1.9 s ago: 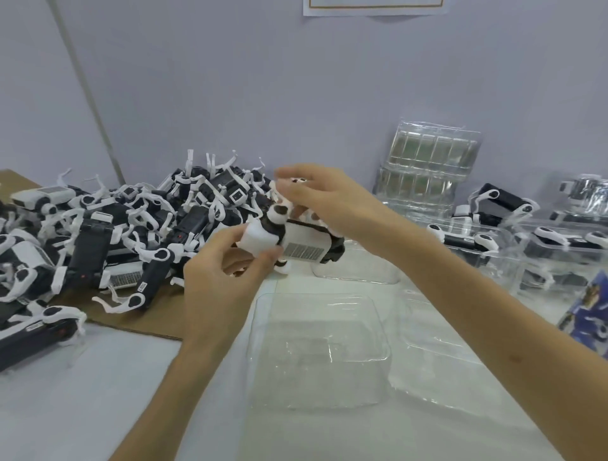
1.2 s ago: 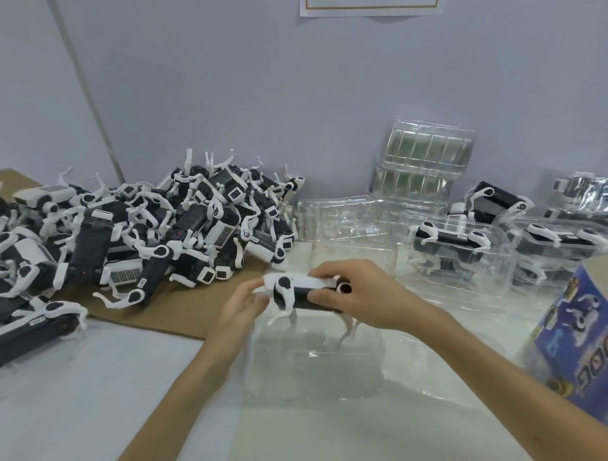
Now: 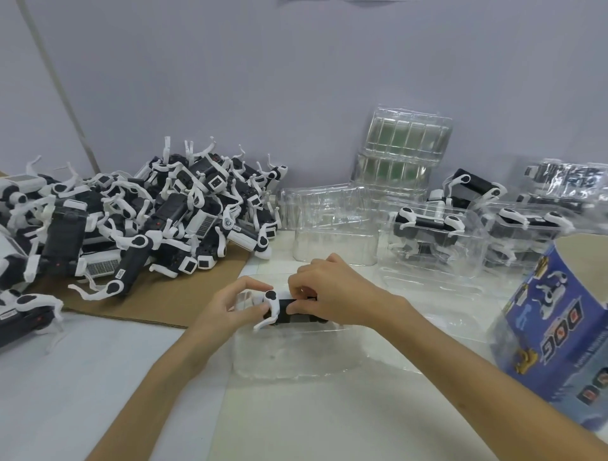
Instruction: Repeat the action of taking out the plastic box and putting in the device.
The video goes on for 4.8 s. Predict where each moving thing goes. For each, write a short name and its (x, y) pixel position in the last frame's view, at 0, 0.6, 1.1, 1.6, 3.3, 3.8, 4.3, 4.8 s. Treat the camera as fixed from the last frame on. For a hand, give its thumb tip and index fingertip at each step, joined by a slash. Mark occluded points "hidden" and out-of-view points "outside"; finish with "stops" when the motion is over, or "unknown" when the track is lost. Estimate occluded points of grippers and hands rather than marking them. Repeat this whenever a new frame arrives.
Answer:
black and white robot dog: (293, 310) (318, 302) (399, 302) (487, 286) hidden (568, 141) stops
clear plastic tray: (296, 335) (322, 326) (402, 312) (491, 294) hidden (582, 142) stops
clear plastic tray: (427, 328) (427, 328) (427, 328) (427, 328) (427, 328) (427, 328) (606, 322) (343, 246)
blue toy dog carton: (556, 328) (556, 328) outside hidden hidden hidden hidden hidden
left hand: (279, 308)/(274, 292) (283, 290)/(281, 276) (382, 352)/(372, 300) (491, 347)/(459, 282) unknown
right hand: (284, 308)/(305, 303) (321, 298)/(331, 308) (569, 252)/(562, 243) (538, 250)/(539, 235) unknown

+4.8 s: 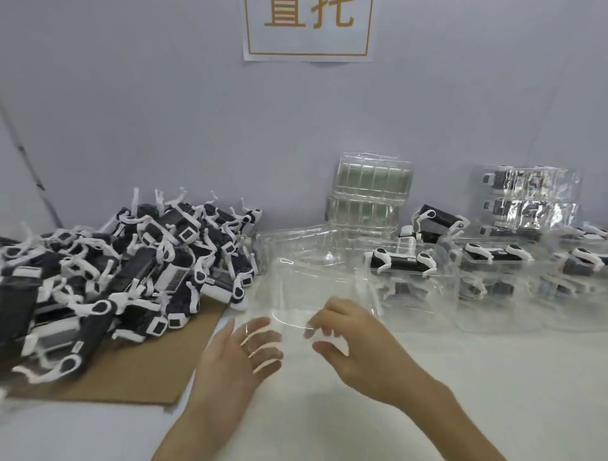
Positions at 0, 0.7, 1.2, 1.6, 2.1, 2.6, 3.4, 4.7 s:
clear plastic tray: (318, 299) (262, 351) (295, 366) (295, 366) (295, 366) (295, 366) (304, 372) (305, 355)
black and white robot dog: (220, 288) (220, 288) (229, 286) (229, 250) (303, 282) (347, 281) (306, 335) (306, 341)
left hand: (240, 319)/(272, 325) (198, 323)/(209, 338) (229, 297)/(243, 264) (230, 261)/(221, 240) (304, 272)/(275, 272) (247, 313)/(247, 301) (265, 349)/(280, 316) (275, 340)/(258, 300)
right hand: (315, 342)/(305, 336) (298, 361)/(279, 340) (303, 354)/(289, 351) (328, 331)/(313, 328) (310, 337)/(324, 286) (361, 298)/(368, 273) (330, 331)/(325, 323) (334, 315)/(354, 298)

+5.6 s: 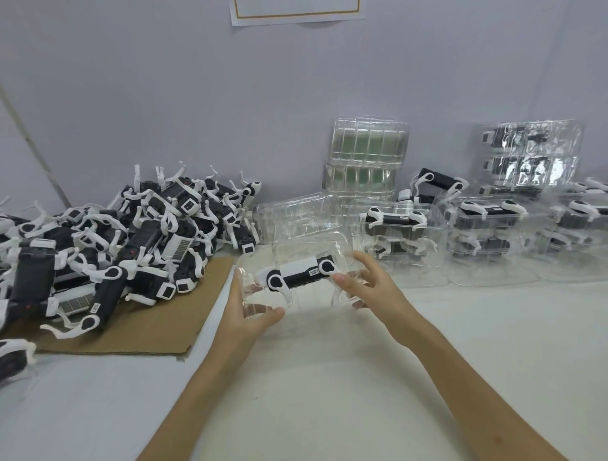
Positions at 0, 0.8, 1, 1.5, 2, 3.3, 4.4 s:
clear plastic tray: (296, 276) (295, 275) (292, 274) (295, 304) (289, 295) (498, 189) (507, 189)
black and white robot dog: (297, 274) (295, 275) (293, 274) (291, 301) (301, 293) (494, 185) (505, 187)
clear plastic tray: (296, 215) (296, 215) (296, 215) (296, 215) (296, 215) (296, 215) (280, 204)
left hand: (285, 310)/(248, 255) (295, 301)/(247, 254) (282, 296)/(246, 256) (241, 277)/(250, 281) (214, 293)/(230, 291) (223, 299)/(239, 298) (236, 298)/(253, 300)
right hand: (335, 273)/(341, 249) (325, 279)/(347, 249) (325, 271)/(351, 242) (287, 349)/(278, 276) (302, 308)/(293, 268) (512, 202)/(486, 171) (297, 209)/(289, 201)

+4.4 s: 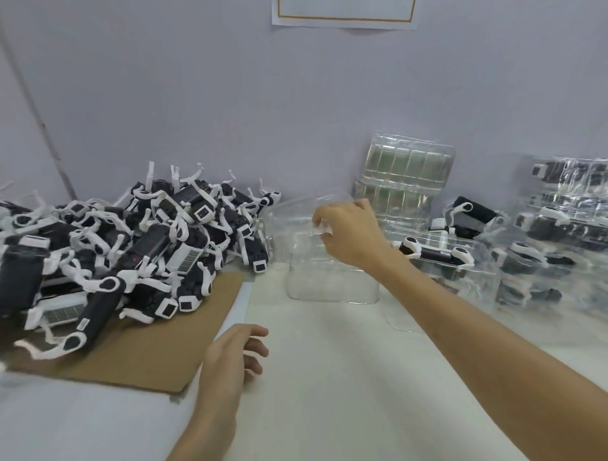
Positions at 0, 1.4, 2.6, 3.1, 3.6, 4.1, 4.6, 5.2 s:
clear plastic tray: (306, 223) (277, 297) (235, 312) (239, 310) (300, 323) (337, 317) (322, 371) (317, 384)
black and white robot dog: (184, 259) (184, 259) (184, 259) (184, 259) (184, 259) (184, 259) (187, 247) (188, 237)
clear plastic tray: hidden (281, 283) (310, 202) (308, 227) (312, 224) stops
left hand: (247, 330)/(267, 336) (282, 331)/(260, 348) (189, 329)/(196, 332) (196, 322)/(203, 328) (272, 330)/(274, 321) (213, 303)/(226, 310) (215, 238)/(204, 208) (201, 216)/(211, 189)
right hand: (324, 231)/(315, 221) (297, 330)/(297, 310) (332, 243)/(325, 221) (304, 231)/(304, 208) (361, 316)/(350, 309) (395, 307)/(392, 293) (366, 329)/(363, 317) (359, 332)/(353, 325)

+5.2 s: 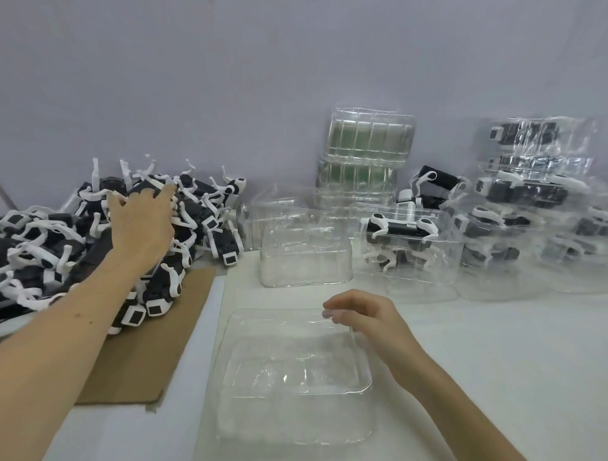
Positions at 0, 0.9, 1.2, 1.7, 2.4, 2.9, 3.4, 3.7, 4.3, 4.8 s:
clear plastic tray: (295, 371) (308, 373) (308, 373) (308, 373) (314, 376) (309, 362) (293, 317) (293, 310) (337, 384) (457, 359)
black and white robot dog: (147, 238) (260, 247) (296, 291) (299, 308) (311, 336) (307, 335) (296, 308) (294, 305) (326, 356) (466, 338)
left hand: (158, 214)/(165, 183) (209, 248)/(219, 232) (244, 273)/(267, 277) (248, 332)/(262, 308) (247, 332)/(275, 327) (269, 327)/(251, 313) (273, 327)/(231, 269) (279, 330)/(228, 271) (264, 320)/(277, 324) (273, 331)/(291, 323)
right hand: (332, 315)/(325, 309) (346, 290)/(363, 237) (320, 312)/(327, 269) (323, 324)/(325, 297) (328, 331)/(338, 325) (341, 290)/(349, 276) (336, 304)/(342, 252) (333, 300)/(350, 251) (296, 359)/(278, 312) (390, 356)/(367, 313)

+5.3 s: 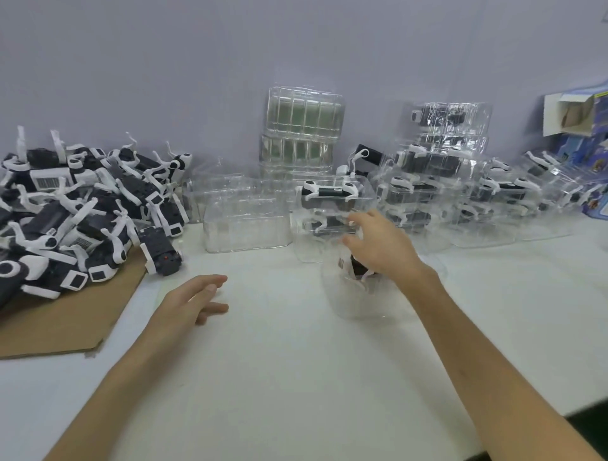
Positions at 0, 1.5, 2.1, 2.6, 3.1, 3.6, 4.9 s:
clear plastic tray: (375, 280) (589, 264) hidden hidden hidden hidden hidden
black and white robot dog: (366, 265) (575, 249) hidden hidden hidden hidden hidden
clear plastic tray: (220, 183) (220, 183) (220, 183) (220, 183) (220, 183) (237, 179) (246, 311)
black and white robot dog: (160, 251) (160, 251) (160, 251) (157, 257) (251, 275) (265, 266) (280, 232)
left hand: (211, 287)/(228, 281) (217, 291)/(231, 289) (165, 290)/(181, 280) (138, 282)/(132, 274) (177, 251)/(184, 241) (218, 185)/(220, 178) (204, 302)/(193, 260)
right hand: (345, 232)/(349, 213) (470, 260)/(481, 249) (221, 257)/(216, 240) (189, 236)/(188, 254) (278, 276)/(264, 263) (290, 262)/(271, 263) (304, 238)/(299, 217)

